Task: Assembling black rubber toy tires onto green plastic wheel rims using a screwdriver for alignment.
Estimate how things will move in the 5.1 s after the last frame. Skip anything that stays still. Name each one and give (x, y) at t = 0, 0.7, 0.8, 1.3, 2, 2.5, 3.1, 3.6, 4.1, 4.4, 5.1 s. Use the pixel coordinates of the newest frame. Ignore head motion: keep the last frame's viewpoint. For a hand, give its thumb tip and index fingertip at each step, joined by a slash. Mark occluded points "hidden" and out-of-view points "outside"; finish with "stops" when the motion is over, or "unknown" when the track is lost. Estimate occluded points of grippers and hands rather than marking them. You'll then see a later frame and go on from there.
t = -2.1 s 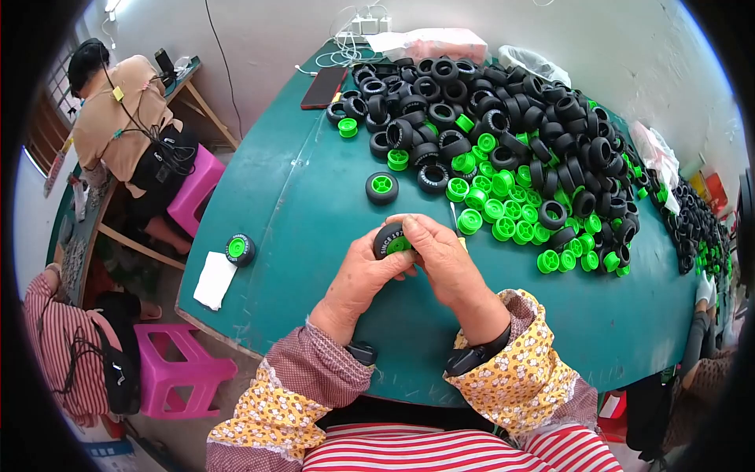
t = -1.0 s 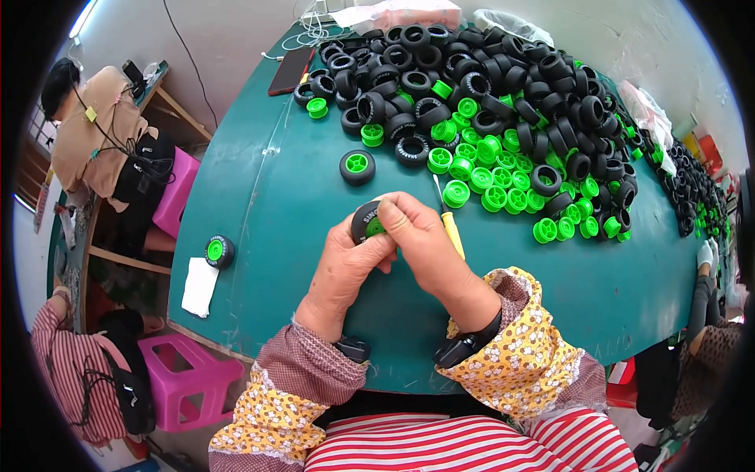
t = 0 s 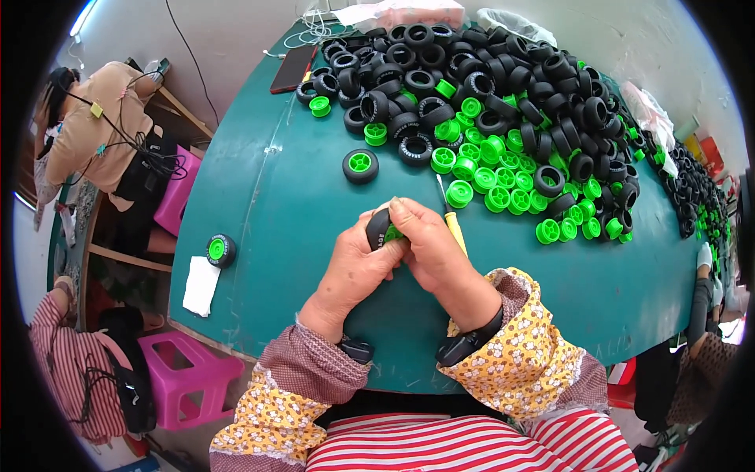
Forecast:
black toy tire with green rim: (386, 229) (379, 223) (379, 224) (371, 217) (377, 225) (378, 222) (385, 225) (377, 214) (390, 224) (397, 229) (394, 222)
left hand: (408, 233)/(405, 220) (404, 225)/(394, 215) (405, 229)/(395, 217) (379, 215)/(376, 211) (397, 224)/(391, 218) (401, 229)/(401, 218) (406, 232)/(401, 214) (395, 212)/(397, 203) (418, 227)/(419, 219) (418, 238)/(417, 215) (410, 232)/(409, 222)
right hand: (392, 201)/(368, 217) (384, 204)/(380, 200) (387, 202)/(379, 203) (396, 196)/(381, 200) (392, 197)/(380, 199) (394, 196)/(374, 207) (402, 195)/(379, 202) (415, 193)/(396, 194) (413, 195)/(389, 203) (417, 199)/(395, 206) (423, 197)/(399, 215)

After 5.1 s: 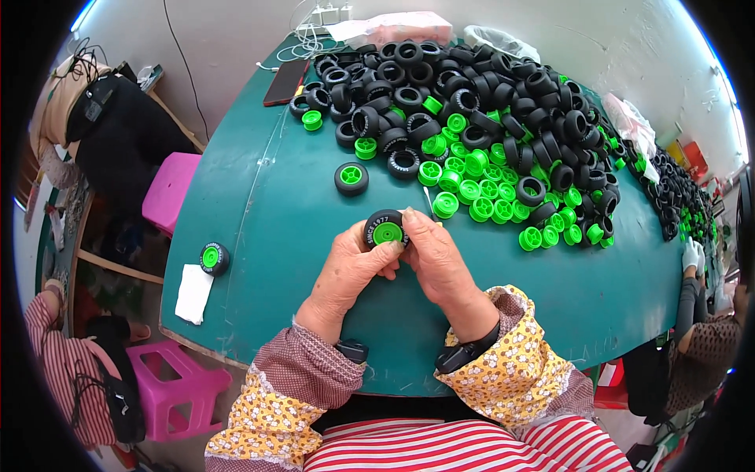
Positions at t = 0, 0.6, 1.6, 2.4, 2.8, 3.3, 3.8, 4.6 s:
black toy tire with green rim: (386, 231) (392, 237) (371, 289) (390, 286) (381, 254) stops
yellow-handled screwdriver: (431, 206) (431, 206) (431, 206) (436, 232) (435, 232) (433, 231) (425, 234) (577, 338)
left hand: (400, 240)/(398, 232) (404, 249)/(401, 238) (339, 284)/(339, 276) (408, 297)/(399, 237) (401, 270)/(383, 217) (409, 280)/(408, 244) (426, 264)/(406, 205) (296, 275)/(267, 155)
right hand: (412, 208)/(389, 225) (416, 209)/(393, 228) (371, 264)/(371, 269) (441, 236)/(441, 236) (444, 233)/(445, 232) (436, 238)/(440, 238) (430, 246)/(435, 234) (559, 345)/(537, 351)

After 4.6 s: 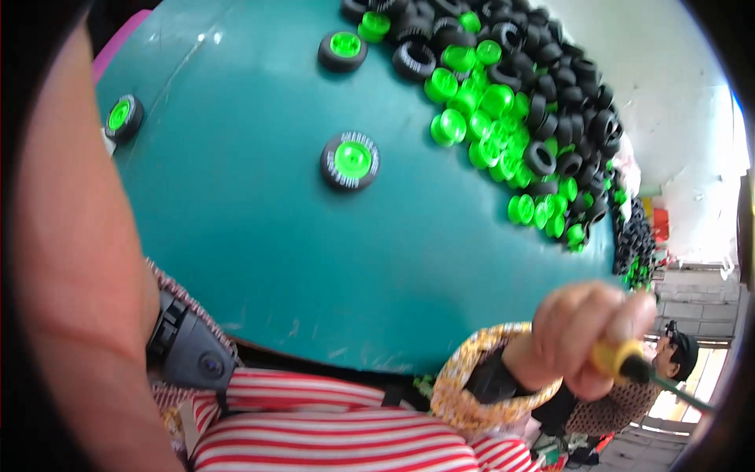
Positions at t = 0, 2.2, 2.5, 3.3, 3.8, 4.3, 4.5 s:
black toy tire with green rim: (350, 160) (350, 160) (350, 160) (350, 160) (373, 130) (385, 134) (386, 136)
yellow-handled screwdriver: (637, 368) (593, 209) (411, 174) (422, 158) (431, 172) stops
right hand: (615, 372)/(577, 370) (621, 271)/(600, 272) (426, 190)/(431, 169) (435, 183)/(448, 172) (389, 123)/(398, 114) (416, 129)/(390, 129) (418, 128)/(386, 139)

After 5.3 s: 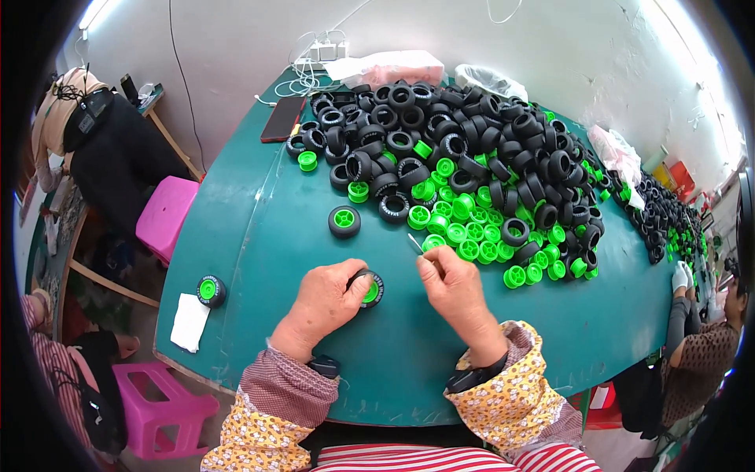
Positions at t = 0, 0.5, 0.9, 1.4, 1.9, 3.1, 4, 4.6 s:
black toy tire with green rim: (366, 288) (352, 274) (331, 258) (324, 263) (337, 270) (343, 278) (351, 281) (363, 280)
yellow-handled screwdriver: (422, 253) (433, 269) (420, 289) (385, 289) (362, 278) (354, 287) (366, 287) (378, 283)
left hand: (371, 277)/(365, 264) (364, 290)/(354, 256) (323, 249)/(340, 246) (340, 265)/(339, 243) (356, 272)/(353, 248) (354, 283)/(356, 254) (363, 283)/(360, 259) (374, 281)/(368, 258)
right hand: (418, 263)/(426, 265) (430, 275)/(440, 263) (408, 275)/(401, 259) (378, 261)/(359, 256) (372, 287)/(361, 263) (384, 306)/(369, 279) (374, 292)/(368, 254) (380, 282)/(371, 261)

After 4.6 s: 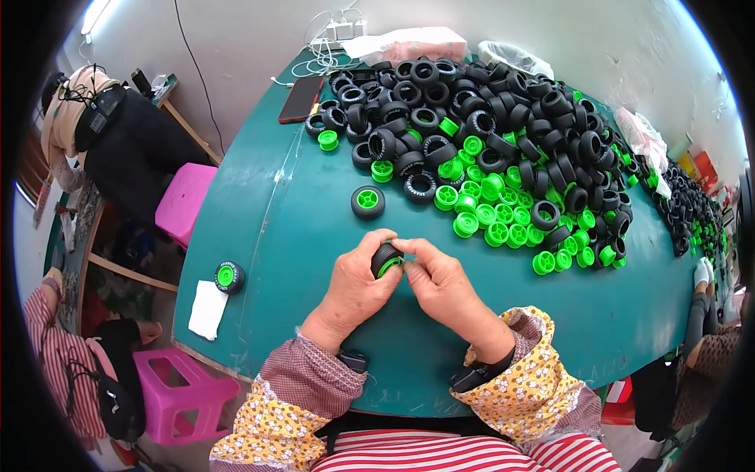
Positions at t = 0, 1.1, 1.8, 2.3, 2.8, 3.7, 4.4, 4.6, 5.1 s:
black toy tire with green rim: (387, 262) (383, 269) (382, 265) (384, 265) (382, 261) (390, 262) (333, 231) (379, 258) (406, 276)
yellow-handled screwdriver: (402, 264) (394, 275) (395, 271) (398, 269) (401, 263) (405, 263) (411, 272) (432, 229) (461, 240)
left hand: (398, 263)/(392, 239) (393, 273)/(389, 253) (393, 268)/(388, 248) (394, 268)/(390, 250) (395, 264)/(389, 243) (401, 267)/(392, 243) (353, 232)/(343, 221) (385, 240)/(387, 242) (402, 245)/(407, 246)
right hand: (405, 265)/(395, 242) (400, 277)/(389, 254) (400, 276)/(393, 246) (402, 272)/(394, 245) (406, 270)/(397, 242) (410, 268)/(405, 244) (428, 277)/(420, 254) (445, 251)/(442, 232) (410, 244)/(395, 245)

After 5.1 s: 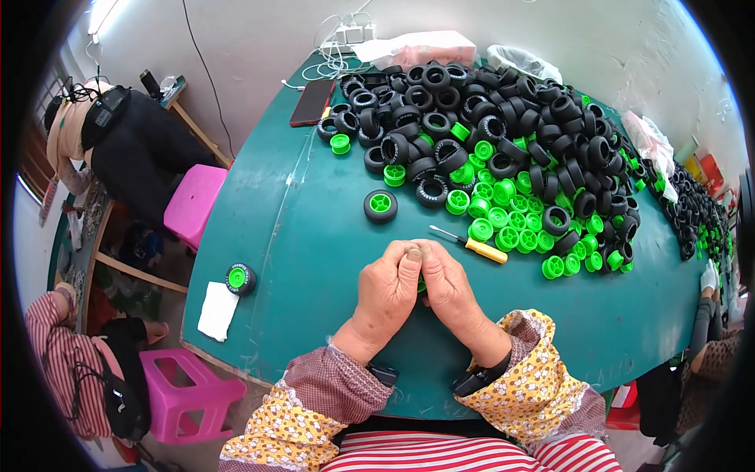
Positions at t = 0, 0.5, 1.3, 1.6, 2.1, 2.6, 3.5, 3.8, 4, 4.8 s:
black toy tire with green rim: (419, 281) (419, 280) (404, 267) (391, 268) (410, 277) (405, 275) (403, 280) (391, 268) (404, 276) (395, 268)
left hand: (416, 250)/(420, 251) (414, 252)/(413, 256) (389, 237)/(395, 261) (370, 230)/(389, 255) (404, 242)/(398, 262) (394, 239)/(392, 261) (401, 245)/(393, 266) (368, 227)/(389, 255) (393, 237)/(393, 264) (363, 228)/(389, 254)
right hand: (423, 250)/(408, 250) (422, 253)/(409, 261) (411, 262)/(407, 261) (398, 274)/(401, 272) (418, 258)/(407, 278) (402, 273)/(405, 268) (404, 270)/(404, 279) (395, 270)/(401, 274) (402, 269)/(410, 283) (401, 270)/(400, 261)

